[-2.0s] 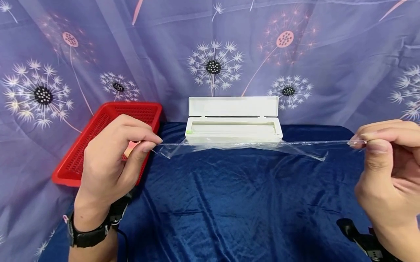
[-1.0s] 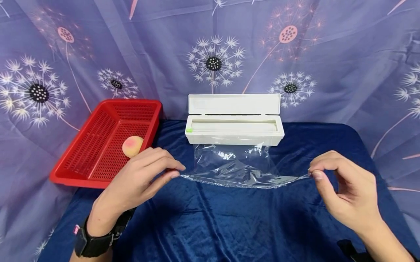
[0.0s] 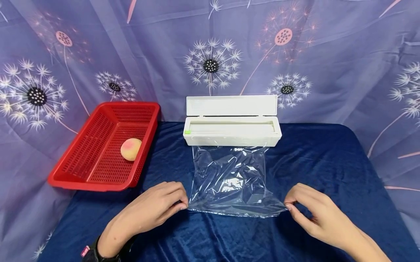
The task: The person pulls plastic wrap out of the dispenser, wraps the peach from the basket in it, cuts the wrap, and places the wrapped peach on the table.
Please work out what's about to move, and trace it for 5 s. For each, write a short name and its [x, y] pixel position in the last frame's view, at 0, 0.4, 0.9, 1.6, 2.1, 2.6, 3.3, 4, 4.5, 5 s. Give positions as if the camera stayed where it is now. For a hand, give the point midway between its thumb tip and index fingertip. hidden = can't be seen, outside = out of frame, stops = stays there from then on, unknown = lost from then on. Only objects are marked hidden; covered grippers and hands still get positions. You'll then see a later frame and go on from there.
clear plastic wrap sheet: [232, 180] [231, 185] [231, 187] [230, 189] stops
left hand: [189, 208] [193, 218] [197, 228] [196, 234] [195, 234] [193, 233] [191, 227] [153, 172] [134, 150] [130, 137]
right hand: [287, 207] [281, 216] [278, 225] [278, 233] [281, 231] [280, 232] [276, 224] [274, 227] [273, 228] [276, 230]

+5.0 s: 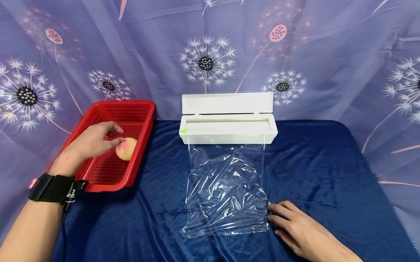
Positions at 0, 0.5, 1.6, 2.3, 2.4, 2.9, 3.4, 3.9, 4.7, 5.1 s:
yellow-pink peach: [127, 148] [127, 148] [127, 148] [127, 147] [126, 147] [121, 141] [122, 132] [137, 131] [177, 147] [194, 152]
left hand: [125, 136] [129, 136] [134, 147] [134, 146] [133, 145] [126, 139] [127, 130] [143, 132] [183, 147] [199, 155]

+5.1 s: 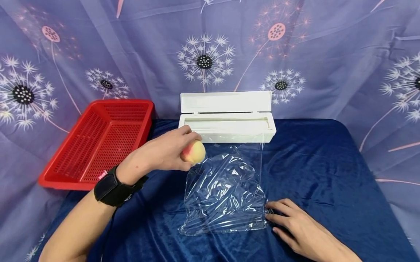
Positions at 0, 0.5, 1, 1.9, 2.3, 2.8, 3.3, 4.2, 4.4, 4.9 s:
clear plastic wrap sheet: [224, 187] [224, 187] [224, 187] [224, 187] [224, 187] [224, 187] [224, 187] [224, 187] [229, 173] [228, 173]
yellow-pink peach: [193, 151] [210, 160] [222, 170] [230, 195] [231, 202] stops
left hand: [198, 154] [215, 162] [227, 171] [235, 198] [236, 204] stops
right hand: [269, 224] [269, 223] [270, 224] [270, 222] [270, 223] [270, 223] [270, 223] [267, 217] [255, 225] [246, 226]

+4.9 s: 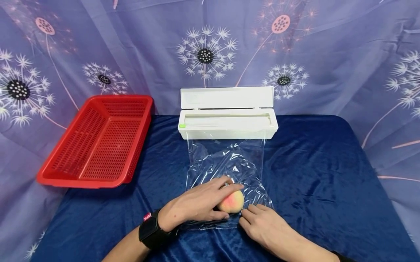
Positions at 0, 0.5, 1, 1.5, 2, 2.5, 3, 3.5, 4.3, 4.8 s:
clear plastic wrap sheet: [230, 170] [229, 169] [228, 167] [227, 166] [227, 165] [228, 164] [228, 161] [229, 159] stops
yellow-pink peach: [232, 200] [232, 200] [232, 200] [232, 199] [231, 198] [230, 196] [228, 190] [227, 185] [226, 182] [228, 179]
left hand: [239, 202] [241, 200] [242, 205] [240, 203] [237, 198] [235, 195] [232, 188] [230, 180] [228, 173] [226, 169]
right hand: [248, 224] [246, 221] [244, 208] [244, 204] [244, 204] [247, 200] [247, 194] [236, 197] [234, 189] [235, 185]

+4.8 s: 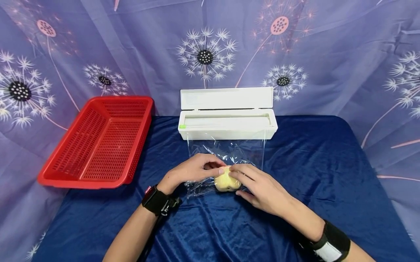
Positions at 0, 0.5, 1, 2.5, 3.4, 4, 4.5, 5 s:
clear plastic wrap sheet: [228, 156] [227, 158] [227, 155] [228, 151] [228, 149] stops
yellow-pink peach: [228, 179] [227, 178] [227, 177] [228, 174] [228, 170] [228, 167] stops
left hand: [226, 170] [219, 155] [226, 177] [229, 176] [229, 171] [229, 168] [228, 165] [228, 164]
right hand: [235, 185] [235, 181] [234, 178] [235, 172] [235, 168] [233, 173] [233, 168] [234, 166]

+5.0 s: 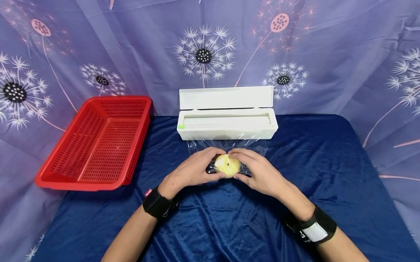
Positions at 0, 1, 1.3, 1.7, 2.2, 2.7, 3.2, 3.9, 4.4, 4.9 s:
yellow-pink peach: [227, 165] [228, 163] [228, 162] [227, 162] [227, 161] [227, 160] [227, 159] [225, 157] stops
left hand: [227, 165] [230, 170] [229, 168] [228, 166] [228, 163] [228, 160] [227, 157] [227, 153] [226, 151] [226, 149]
right hand: [234, 167] [234, 163] [234, 161] [234, 160] [235, 158] [235, 156] [234, 156] [229, 157] stops

